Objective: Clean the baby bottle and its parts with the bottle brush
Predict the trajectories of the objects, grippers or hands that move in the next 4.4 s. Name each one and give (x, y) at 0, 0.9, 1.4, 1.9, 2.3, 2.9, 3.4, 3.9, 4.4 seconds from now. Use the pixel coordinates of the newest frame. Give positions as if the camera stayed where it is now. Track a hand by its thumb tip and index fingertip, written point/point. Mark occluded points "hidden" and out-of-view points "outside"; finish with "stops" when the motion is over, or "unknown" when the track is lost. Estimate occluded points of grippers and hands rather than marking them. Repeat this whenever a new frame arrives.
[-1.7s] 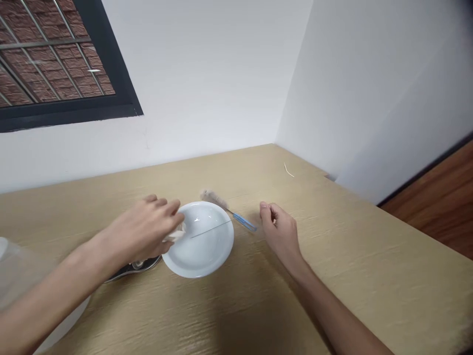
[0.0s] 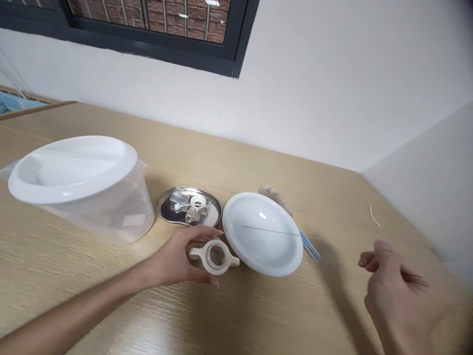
baby bottle with white handles: (214, 257) (206, 257) (205, 258) (207, 257) (208, 256) (208, 256) (205, 258) (204, 257) (202, 255)
clear weighted straw with disc top: (186, 206) (186, 206) (180, 208) (194, 188) (224, 233) (213, 252) (210, 255) stops
left hand: (216, 288)/(218, 236) (215, 295)/(213, 239) (218, 294)/(213, 242) (218, 281)/(212, 244) (219, 278)/(211, 244) (219, 278)/(212, 244) (220, 278)/(214, 244) (220, 276)/(213, 244) (207, 269)/(204, 228)
right hand: (371, 240)/(364, 266) (207, 211)/(208, 203) (190, 209)/(196, 201) (218, 188)/(227, 177) (253, 234)/(255, 214) (221, 260)/(213, 247) (218, 263)/(202, 260) (216, 263)/(203, 262) (214, 265)/(207, 238)

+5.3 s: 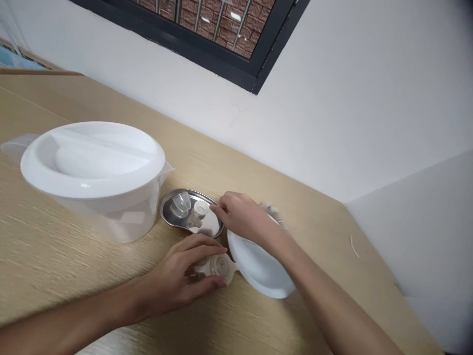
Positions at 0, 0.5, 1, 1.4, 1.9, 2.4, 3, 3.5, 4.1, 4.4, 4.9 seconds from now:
bottle nipple with white collar: (199, 213) (195, 216) (197, 217) (203, 212) (201, 212) (201, 211) (212, 208) (204, 223) (199, 225) stops
left hand: (224, 281)/(227, 255) (225, 309)/(225, 246) (225, 308)/(219, 244) (224, 307)/(219, 247) (222, 300)/(220, 247) (220, 298)/(219, 248) (215, 275)/(213, 238) (201, 233)/(200, 207) (199, 232)/(203, 214) (198, 234)/(204, 215) (194, 233)/(205, 216)
right hand: (214, 206)/(224, 218) (196, 220)/(198, 211) (196, 225)/(199, 220) (209, 221)/(203, 207) (203, 213)/(201, 206) (200, 218)/(204, 211) (210, 213)/(207, 200) (200, 238)/(197, 208) (209, 234)/(203, 221) (205, 234)/(202, 220) (199, 229)/(200, 216)

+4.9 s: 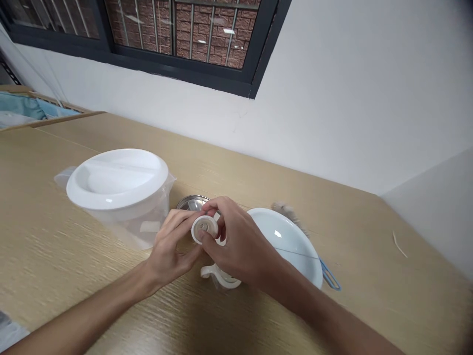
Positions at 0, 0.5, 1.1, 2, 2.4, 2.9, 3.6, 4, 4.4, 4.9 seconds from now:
bottle nipple with white collar: (205, 230) (204, 231) (204, 233) (200, 236) (202, 239) (201, 242) (205, 240) (202, 232) (204, 236) (194, 227)
left hand: (202, 235)/(209, 218) (200, 239)/(207, 223) (203, 241)/(210, 226) (203, 242)/(199, 227) (206, 243)/(197, 234) (213, 251)/(204, 233) (210, 248)/(213, 225) (207, 242)/(208, 220) (201, 240)/(208, 218) (204, 242)/(200, 206)
right hand: (204, 230)/(203, 218) (202, 233)/(202, 220) (205, 228)/(205, 216) (212, 231)/(212, 230) (211, 242)/(211, 239) (212, 238)/(212, 237) (215, 236)/(219, 239) (207, 227)/(211, 227) (203, 228)/(211, 227) (229, 207)/(227, 216)

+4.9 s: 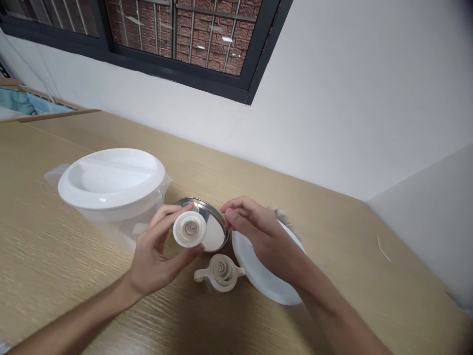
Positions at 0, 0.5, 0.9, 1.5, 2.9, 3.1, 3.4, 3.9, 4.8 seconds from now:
baby bottle with white handles: (220, 274) (220, 274) (220, 274) (221, 277) (211, 285) (208, 284) (208, 281) (209, 281) (214, 293)
bottle nipple with white collar: (189, 229) (190, 235) (229, 232) (228, 266) (217, 278) (205, 283) (214, 274) (213, 275) (222, 258)
left hand: (199, 244)/(196, 208) (202, 252)/(198, 207) (217, 288)/(209, 214) (223, 292)/(217, 238) (219, 298)/(219, 250) (219, 300)/(215, 246) (218, 297)/(217, 247) (220, 295)/(217, 247) (217, 283)/(216, 240)
right hand: (225, 210)/(223, 218) (201, 225)/(189, 240) (224, 255)/(216, 223) (232, 286)/(215, 263) (206, 263)/(225, 288) (188, 250)/(223, 280) (224, 288)/(209, 267) (202, 270)/(224, 270) (223, 215)/(239, 240)

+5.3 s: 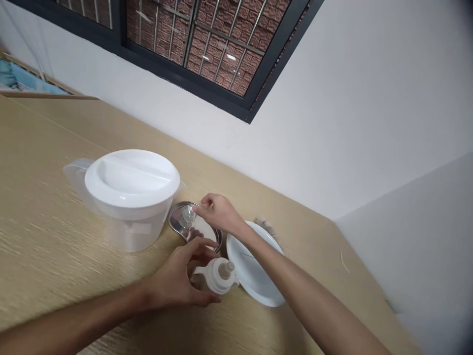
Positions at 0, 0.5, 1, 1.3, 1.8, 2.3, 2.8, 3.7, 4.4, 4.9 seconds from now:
bottle nipple with white collar: (222, 273) (220, 269) (219, 268) (219, 268) (220, 268) (218, 269) (217, 267) (213, 266) (218, 265) (218, 265)
clear bottle cap: (187, 215) (198, 210) (235, 261) (222, 265) (221, 266) (219, 268) (215, 265) (209, 264) (218, 262) (218, 262)
thin wire straw brush: (266, 261) (266, 261) (266, 261) (266, 261) (266, 261) (266, 261) (266, 261) (266, 261) (267, 262) (271, 271)
left hand: (218, 305)/(217, 250) (220, 297)/(216, 249) (220, 299)/(215, 251) (220, 297)/(217, 246) (219, 289)/(221, 258) (219, 289)/(219, 261) (213, 293)/(218, 255) (207, 284)/(211, 249) (208, 297)/(211, 248) (208, 289)/(213, 247)
right hand: (194, 207)/(203, 207) (191, 210)/(201, 206) (234, 280)/(220, 248) (227, 279)/(212, 262) (224, 277)/(210, 269) (223, 278)/(209, 266) (285, 262)/(275, 241) (330, 267)/(321, 276) (306, 268)/(296, 265) (320, 273)/(305, 274)

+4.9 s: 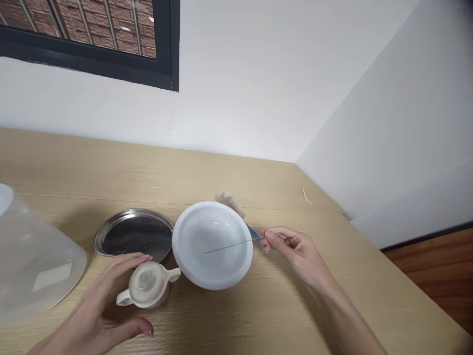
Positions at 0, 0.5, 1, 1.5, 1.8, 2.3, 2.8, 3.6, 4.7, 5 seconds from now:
thin wire straw brush: (233, 246) (233, 242) (233, 244) (239, 225) (241, 219) (238, 228) stops
right hand: (266, 233)/(259, 236) (264, 233)/(259, 235) (264, 234)/(258, 235) (267, 233)/(262, 230) (275, 230)/(270, 227) (269, 231)/(265, 231) stops

